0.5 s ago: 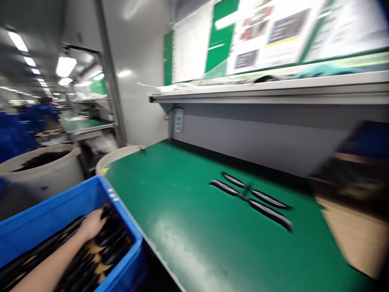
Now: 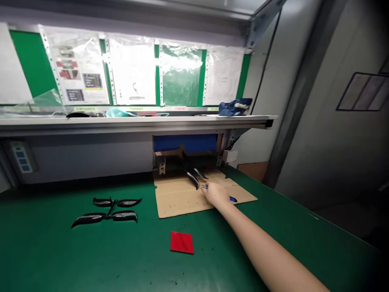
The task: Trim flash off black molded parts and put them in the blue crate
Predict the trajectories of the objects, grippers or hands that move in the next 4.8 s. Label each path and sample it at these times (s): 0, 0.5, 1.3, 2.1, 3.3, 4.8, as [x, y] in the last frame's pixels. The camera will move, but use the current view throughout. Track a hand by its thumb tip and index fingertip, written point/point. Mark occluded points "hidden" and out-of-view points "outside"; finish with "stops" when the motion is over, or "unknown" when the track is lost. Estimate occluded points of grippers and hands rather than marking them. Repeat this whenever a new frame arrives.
blue utility knife: [222, 195] [217, 200] [204, 223] stops
red square pad: [182, 243] [182, 243] [181, 240] [170, 234] [162, 255] [168, 239]
black sprue with molded parts: [194, 174] [193, 173] [130, 242] [139, 252] [142, 257] [164, 277]
right hand: [202, 187]/[206, 188] [204, 196]/[206, 202] [184, 247]/[179, 236] [175, 243]/[167, 226] [169, 254]/[157, 246] [178, 228]/[175, 226]

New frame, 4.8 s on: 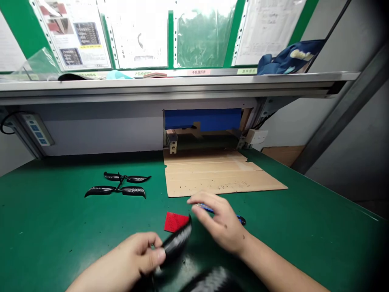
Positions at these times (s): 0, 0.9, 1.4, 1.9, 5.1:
black sprue with molded parts: [170, 264] [177, 291] [164, 216] [151, 210] [57, 184]
curved black molded part: hidden hidden [184, 216] [183, 256] hidden
left hand: [166, 248]/[162, 259] outside [166, 225]/[159, 239] [145, 207]/[140, 218] [54, 189]/[65, 187]
right hand: [189, 215]/[185, 211] outside [178, 227]/[177, 208] [185, 283]/[175, 250] unknown

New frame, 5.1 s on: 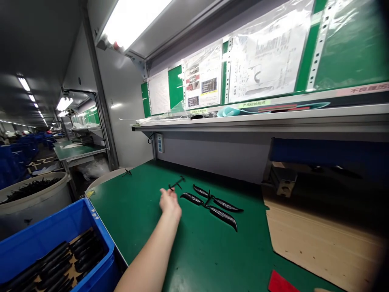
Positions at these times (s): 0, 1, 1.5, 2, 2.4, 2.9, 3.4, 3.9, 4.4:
curved black molded part: hidden hidden hidden [237, 246] outside outside outside outside outside

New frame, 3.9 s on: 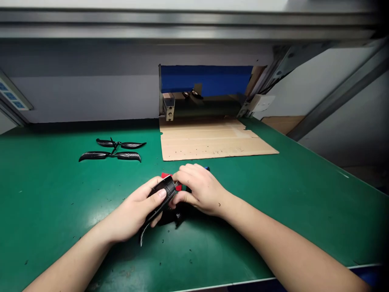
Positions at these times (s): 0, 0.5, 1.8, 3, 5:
blue utility knife: [198, 173] [209, 170] [202, 188] hidden hidden
curved black molded part: [158, 204] [159, 210] [167, 203] [167, 198] [139, 177]
left hand: [168, 189]/[175, 192] [170, 194]/[175, 204] [166, 194]/[170, 205] [164, 194]/[165, 205] [137, 160]/[146, 158]
right hand: [172, 201]/[176, 186] [169, 205]/[178, 184] [185, 193]/[178, 192] [184, 193]/[174, 180] [179, 164]/[178, 164]

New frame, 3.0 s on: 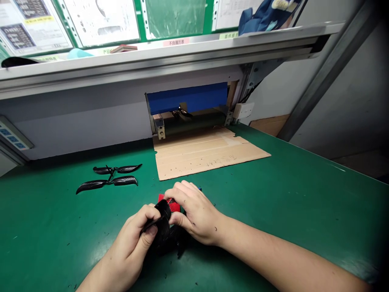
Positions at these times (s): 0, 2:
curved black molded part: [159, 225] [133, 204]
left hand: [155, 222]/[158, 234] [127, 189]/[139, 183]
right hand: [171, 220]/[166, 203] [170, 185]/[171, 184]

